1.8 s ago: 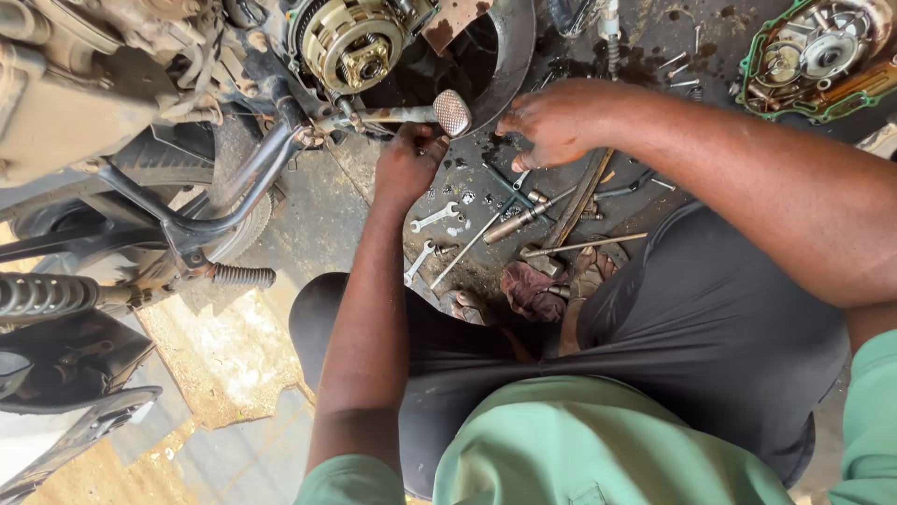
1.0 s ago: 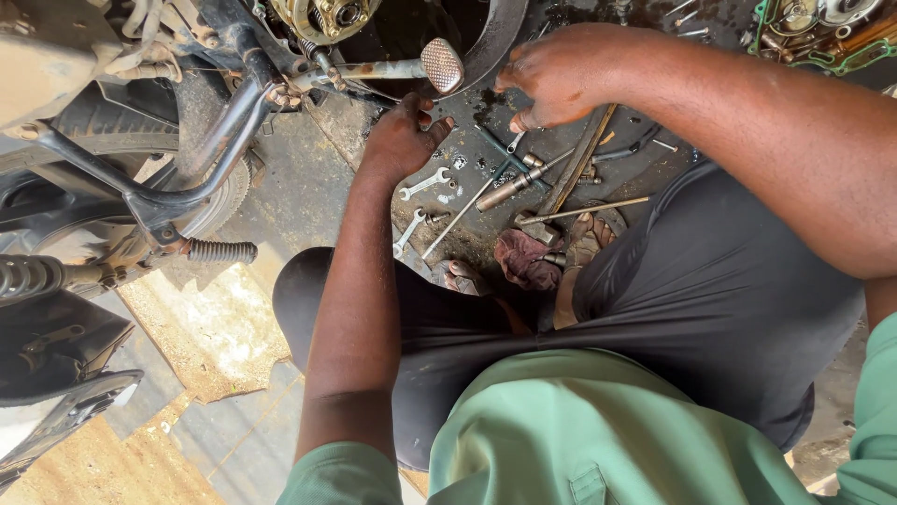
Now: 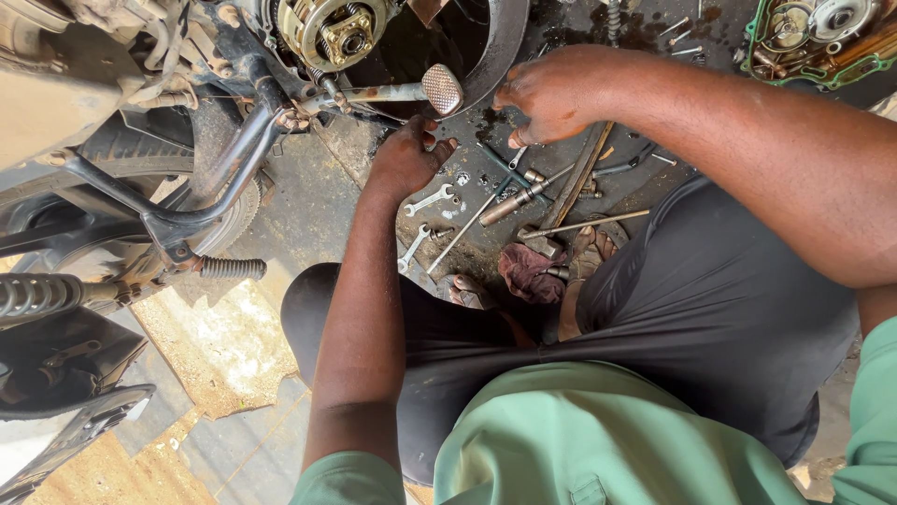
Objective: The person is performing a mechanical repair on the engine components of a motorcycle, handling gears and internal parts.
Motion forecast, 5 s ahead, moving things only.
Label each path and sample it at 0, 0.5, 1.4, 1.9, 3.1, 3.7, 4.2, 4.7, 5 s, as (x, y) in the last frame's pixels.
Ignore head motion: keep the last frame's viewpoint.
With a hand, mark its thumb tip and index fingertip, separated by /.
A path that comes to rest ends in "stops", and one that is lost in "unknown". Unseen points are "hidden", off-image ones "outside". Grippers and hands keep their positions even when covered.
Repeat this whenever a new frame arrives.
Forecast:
small metal pinion gear: hidden hidden hidden hidden (429, 12) (427, 8) (425, 2) (436, 24) (442, 51)
left hand: (456, 143)/(430, 127) (456, 143)/(432, 127) (421, 264)/(299, 166) (372, 260)/(242, 209) (460, 189)/(433, 165) (465, 194)/(442, 167) (472, 205)/(445, 168) (467, 192)/(440, 154) (440, 168)/(424, 146)
right hand: (518, 145)/(504, 96) (517, 146)/(506, 97) (479, 135)/(463, 106) (437, 102)/(429, 87) (436, 20)/(440, 23) (433, 18)/(437, 16) (433, 14)/(435, 18) (454, 32)/(455, 36) (466, 58)/(469, 57)

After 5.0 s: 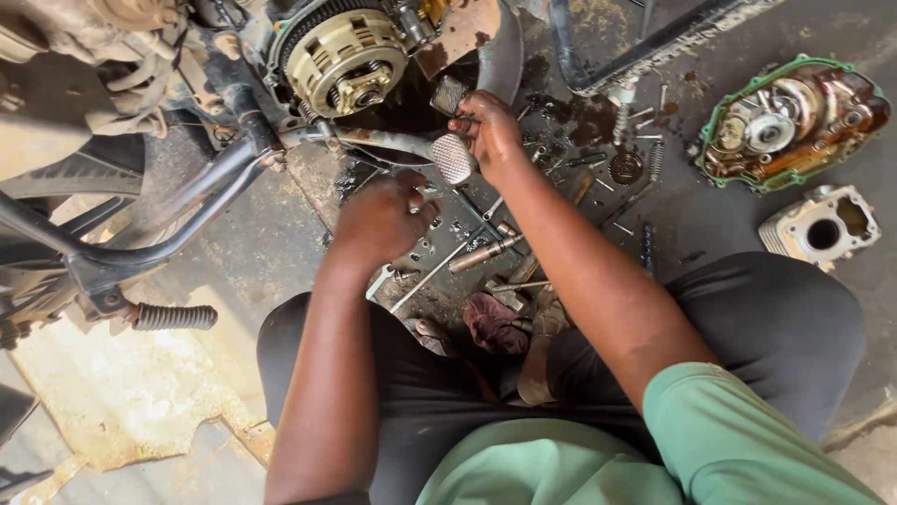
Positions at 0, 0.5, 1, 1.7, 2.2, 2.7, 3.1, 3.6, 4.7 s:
dark toothed gear wheel: (625, 167) (625, 167) (625, 167) (617, 167) hidden hidden hidden (673, 183) (589, 160)
small metal pinion gear: (448, 95) (679, 181) (704, 156) (742, 118) stops
left hand: (441, 213)/(421, 186) (481, 176)/(461, 131) (504, 199)/(492, 124) (498, 206)/(492, 134) (498, 205)/(492, 135) (500, 205)/(492, 136) (495, 205)/(489, 140) (638, 198)/(624, 195) (552, 170)/(544, 153)
right hand: (465, 102)/(467, 101) (670, 180)/(678, 162) (734, 144)/(737, 132) (614, 186)/(617, 153) (542, 188)/(555, 186) (544, 186)/(546, 183) (540, 186)/(541, 181) (626, 174)/(621, 166) (622, 180)/(618, 168)

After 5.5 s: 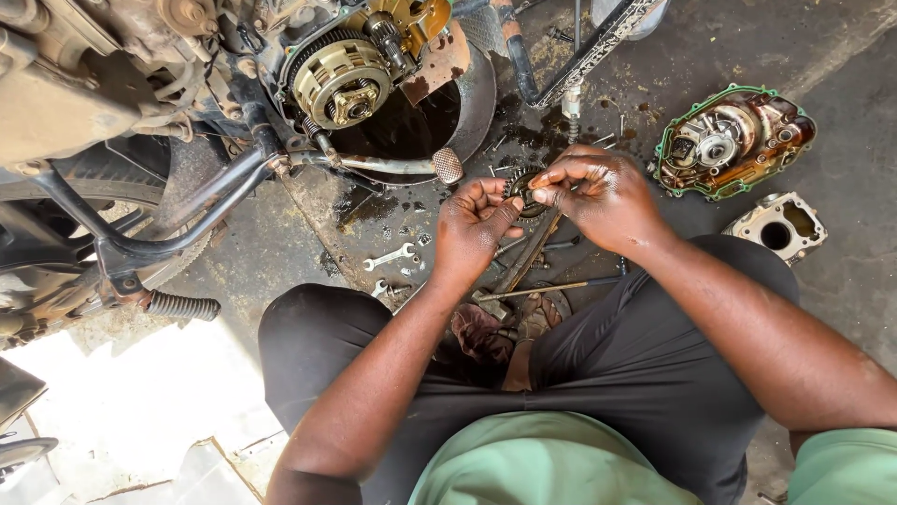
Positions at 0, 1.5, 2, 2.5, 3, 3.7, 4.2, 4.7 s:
dark toothed gear wheel: (528, 194) (527, 193) (526, 183) (524, 187) (620, 192) (671, 173) (698, 163) (698, 163)
left hand: (517, 204)/(513, 189) (518, 203)/(507, 195) (522, 202)/(507, 181) (521, 202)/(510, 188) (531, 234)/(522, 208) (483, 215)/(464, 196) (492, 216)/(479, 189) (475, 181)/(465, 164)
right hand: (536, 194)/(539, 183) (536, 196)/(540, 175) (536, 196)/(534, 165) (532, 193)/(532, 169) (622, 199)/(617, 175) (727, 151)/(699, 154) (536, 259)/(515, 233) (485, 340)/(483, 334)

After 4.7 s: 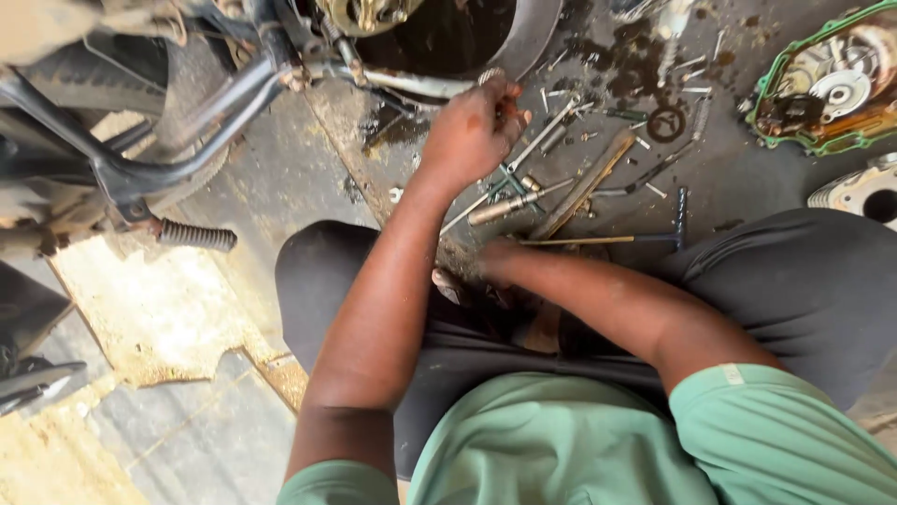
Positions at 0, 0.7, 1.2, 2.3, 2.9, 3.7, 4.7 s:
dirty pink rag: (505, 285) (524, 140) (521, 84) (555, 115) (493, 168) (491, 205) (541, 152)
left hand: (523, 118)/(512, 94) (472, 64)/(540, 81) (555, 93)/(521, 13) (479, 80)/(549, 57) (455, 83)/(515, 93) unknown
right hand: (511, 285)/(509, 278) (510, 86)/(493, 68) (506, 59)/(477, 71) (538, 13)/outside (470, 84)/(461, 137) (443, 126)/(447, 61) (541, 40)/(473, 55)

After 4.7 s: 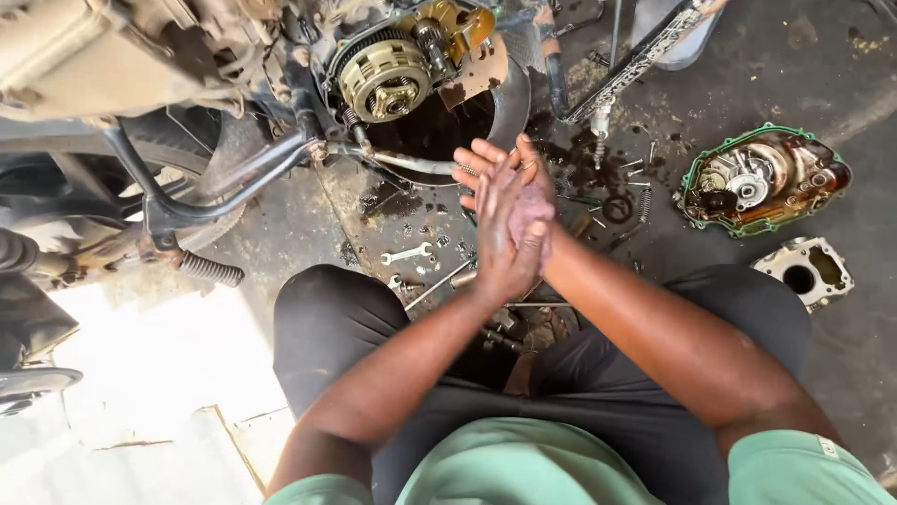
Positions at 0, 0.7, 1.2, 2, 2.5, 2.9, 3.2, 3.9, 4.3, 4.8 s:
dirty pink rag: (530, 217) (467, 169) (372, 197) (426, 240) stops
left hand: (544, 215)/(534, 176) (447, 153)/(479, 147) (378, 188)/(368, 183) (436, 246)/(418, 237) (430, 255)/(417, 236) (439, 249)/(421, 233) stops
right hand: (531, 138)/(479, 145) (462, 174)/(464, 133) (448, 92)/(446, 82) (462, 134)/(459, 131) (454, 163)/(462, 157) stops

